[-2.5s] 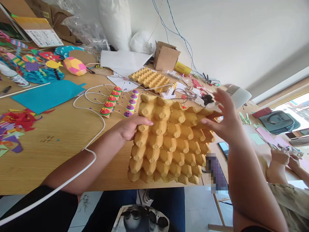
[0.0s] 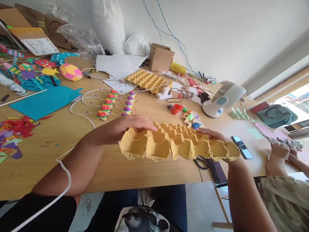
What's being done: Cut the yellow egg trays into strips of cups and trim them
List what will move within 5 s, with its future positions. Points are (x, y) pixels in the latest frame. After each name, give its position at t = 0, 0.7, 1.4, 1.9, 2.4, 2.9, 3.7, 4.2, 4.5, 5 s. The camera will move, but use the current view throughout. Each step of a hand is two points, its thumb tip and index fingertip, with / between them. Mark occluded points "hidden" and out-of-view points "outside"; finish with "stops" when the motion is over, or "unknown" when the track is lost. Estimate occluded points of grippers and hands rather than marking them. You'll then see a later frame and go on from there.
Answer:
yellow egg tray: (176, 140) (167, 142) (172, 133) (171, 137) (166, 138) (165, 137) (163, 138) stops
red utility knife: hidden hidden hidden hidden (174, 176) (167, 175) (165, 172) (165, 169) (165, 168) (166, 172)
left hand: (146, 138)/(156, 131) (128, 153)/(149, 139) (146, 153)/(150, 137) (149, 161)/(153, 144) (148, 169)/(155, 154) (148, 164)/(153, 158) (151, 163)/(152, 160) stops

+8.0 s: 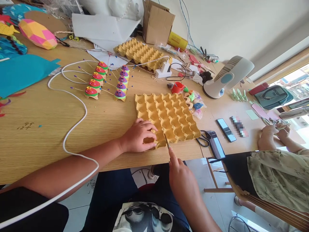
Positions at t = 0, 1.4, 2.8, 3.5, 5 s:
red utility knife: (169, 148) (170, 152) (171, 153) (172, 159) (168, 148)
right hand: (177, 170)/(171, 151) (177, 172)/(172, 154) (177, 171)/(170, 153) (178, 177)/(174, 159) (172, 165)/(169, 150)

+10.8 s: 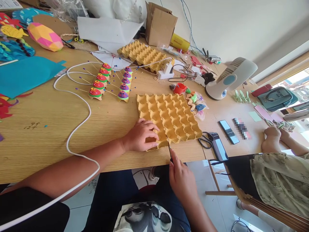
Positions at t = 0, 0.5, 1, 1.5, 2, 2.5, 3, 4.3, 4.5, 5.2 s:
red utility knife: (170, 150) (170, 151) (170, 149) (169, 144) (168, 142) (168, 145) (174, 158) (169, 141) (168, 139) (168, 137)
right hand: (172, 163)/(171, 149) (173, 162)/(170, 149) (173, 162)/(170, 148) (174, 162)/(170, 147) (175, 161)/(170, 147) (174, 164)/(169, 149) (180, 173)/(175, 157) (173, 157)/(171, 143) (172, 157)/(171, 142) (173, 155)/(171, 140)

